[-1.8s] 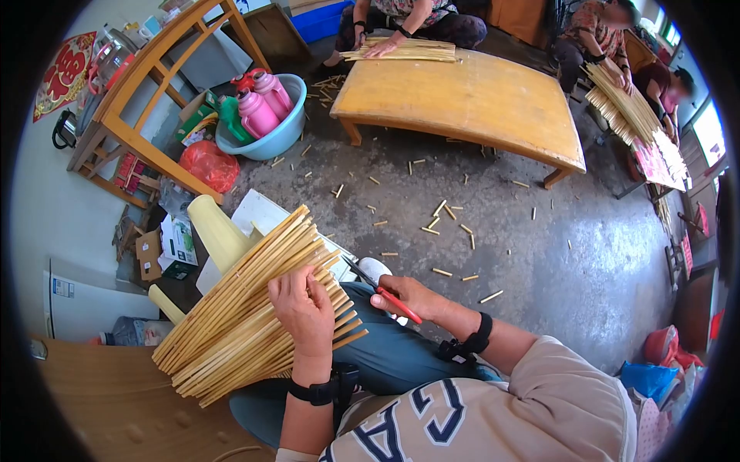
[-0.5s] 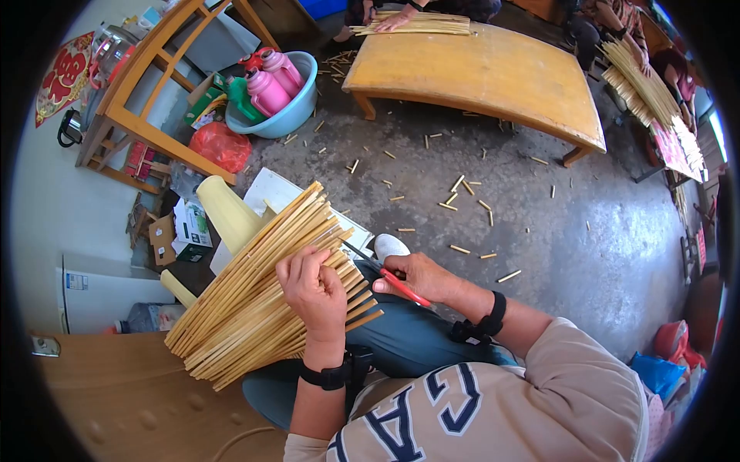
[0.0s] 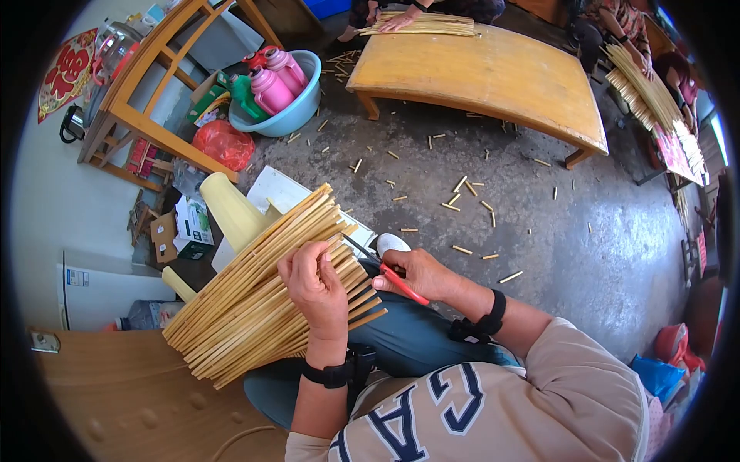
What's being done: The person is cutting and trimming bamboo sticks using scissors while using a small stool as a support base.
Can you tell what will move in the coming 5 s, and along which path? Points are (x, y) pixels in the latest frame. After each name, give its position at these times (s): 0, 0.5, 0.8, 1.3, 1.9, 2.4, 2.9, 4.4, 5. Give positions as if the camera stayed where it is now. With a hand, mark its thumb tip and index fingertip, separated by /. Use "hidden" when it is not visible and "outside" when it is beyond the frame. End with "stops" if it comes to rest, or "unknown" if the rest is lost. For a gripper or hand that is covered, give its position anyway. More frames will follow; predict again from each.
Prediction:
red-handled scissors: (384, 269) (382, 269) (381, 265) (384, 277) (376, 279) (385, 263) (392, 273) (370, 246) (363, 245)
left hand: (324, 254)/(325, 242) (324, 253)/(322, 244) (320, 251)/(319, 243) (320, 254)/(318, 249) (324, 253)/(321, 246) (323, 255)/(318, 244) (319, 253)/(317, 240) (320, 266)/(315, 241) (292, 242)/(289, 229)
right hand: (370, 284)/(389, 274) (369, 288)/(392, 266) (372, 287)/(395, 262) (374, 299)/(402, 282) (357, 292)/(385, 287) (363, 279)/(385, 288) (381, 284)/(402, 287) (356, 253)/(370, 256) (348, 250)/(363, 253)

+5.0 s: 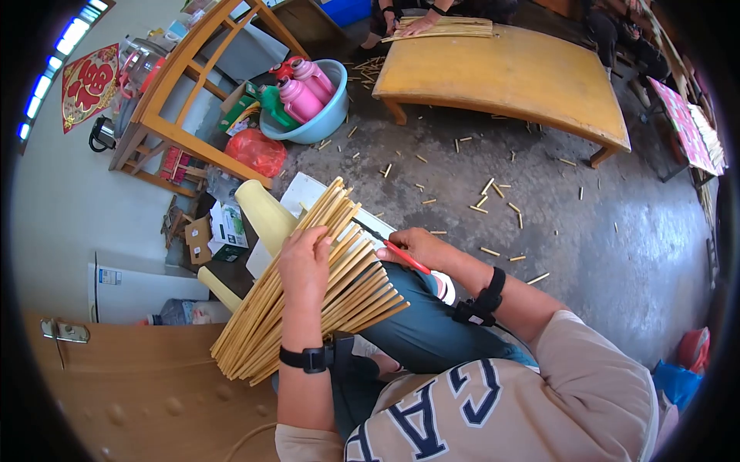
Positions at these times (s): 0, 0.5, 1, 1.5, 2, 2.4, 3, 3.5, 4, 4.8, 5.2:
bundle of bamboo sticks: (303, 289) (302, 286) (303, 288) (304, 289) (301, 290) (297, 292) (296, 292) (300, 293) (299, 282) (281, 310) (288, 305)
red-handled scissors: (388, 245) (392, 245) (414, 251) (401, 256) (387, 247) (387, 251) (386, 247) (410, 230) (386, 204) (368, 191) (355, 186)
left hand: (321, 242)/(318, 231) (348, 238)/(338, 229) (351, 240)/(342, 232) (349, 237)/(338, 229) (349, 239)/(342, 224) (348, 240)/(342, 221) (348, 241)/(344, 223) (350, 240)/(345, 227) (353, 243)/(350, 240) (334, 245)/(333, 241) (325, 242)/(320, 237)
right hand: (374, 250)/(389, 253) (378, 250)/(392, 248) (400, 259)/(415, 263) (386, 265)/(413, 268) (368, 252)/(395, 258) (366, 255)/(392, 262) (368, 253)/(392, 263) (390, 234)/(408, 247) (363, 206)/(367, 219) (349, 208)/(353, 211) (340, 200)/(344, 204)

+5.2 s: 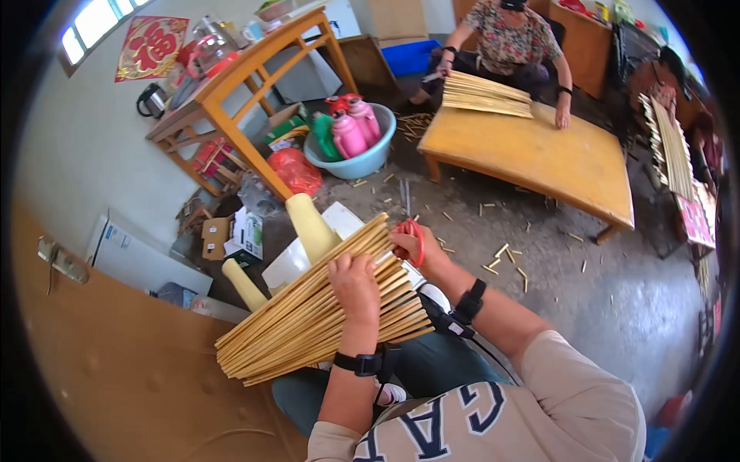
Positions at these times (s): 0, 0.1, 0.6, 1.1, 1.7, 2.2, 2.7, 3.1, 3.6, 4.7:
bundle of bamboo sticks: (324, 312) (325, 311) (332, 304) stops
red-handled scissors: (409, 223) (412, 226) (416, 228) (436, 284) (420, 281) (418, 281) (419, 281) (420, 277) (431, 250) (428, 233)
left hand: (373, 264)/(371, 258) (374, 267)/(370, 259) (378, 265)/(373, 258) (380, 265)/(374, 256) (383, 267)/(378, 258) (384, 267)/(385, 253) (383, 267)/(383, 254) (388, 272)/(389, 260) (381, 274)/(387, 265) (380, 270)/(377, 260)
right hand: (394, 232)/(396, 236) (394, 234)/(395, 236) (398, 239)/(398, 240) (423, 282)/(435, 285) (406, 284)/(425, 291) (403, 282)/(421, 291) (404, 282)/(423, 290) (405, 280)/(422, 288) (414, 256)/(415, 262) (405, 248)/(408, 238)

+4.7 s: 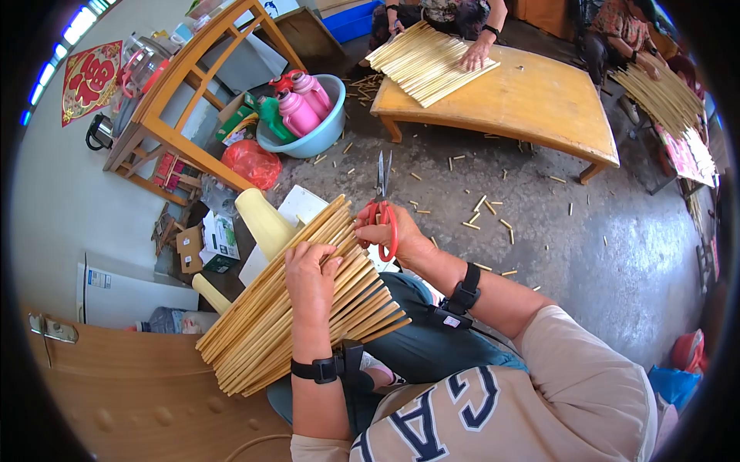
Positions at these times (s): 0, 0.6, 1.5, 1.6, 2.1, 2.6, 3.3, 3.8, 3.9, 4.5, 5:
red-handled scissors: (382, 207) (401, 252) (392, 271) (389, 268) (384, 267) (385, 269) (386, 262) (385, 268) (386, 268) (398, 234) (384, 226)
right hand: (358, 229)/(361, 217) (380, 250)/(393, 250) (375, 280)/(399, 272) (373, 280)/(397, 271) (364, 282)/(393, 271) (366, 276)/(392, 275) (369, 268)/(389, 276) (365, 274)/(391, 278) (367, 276)/(391, 280) (377, 245)/(380, 248) (368, 245)/(362, 235)

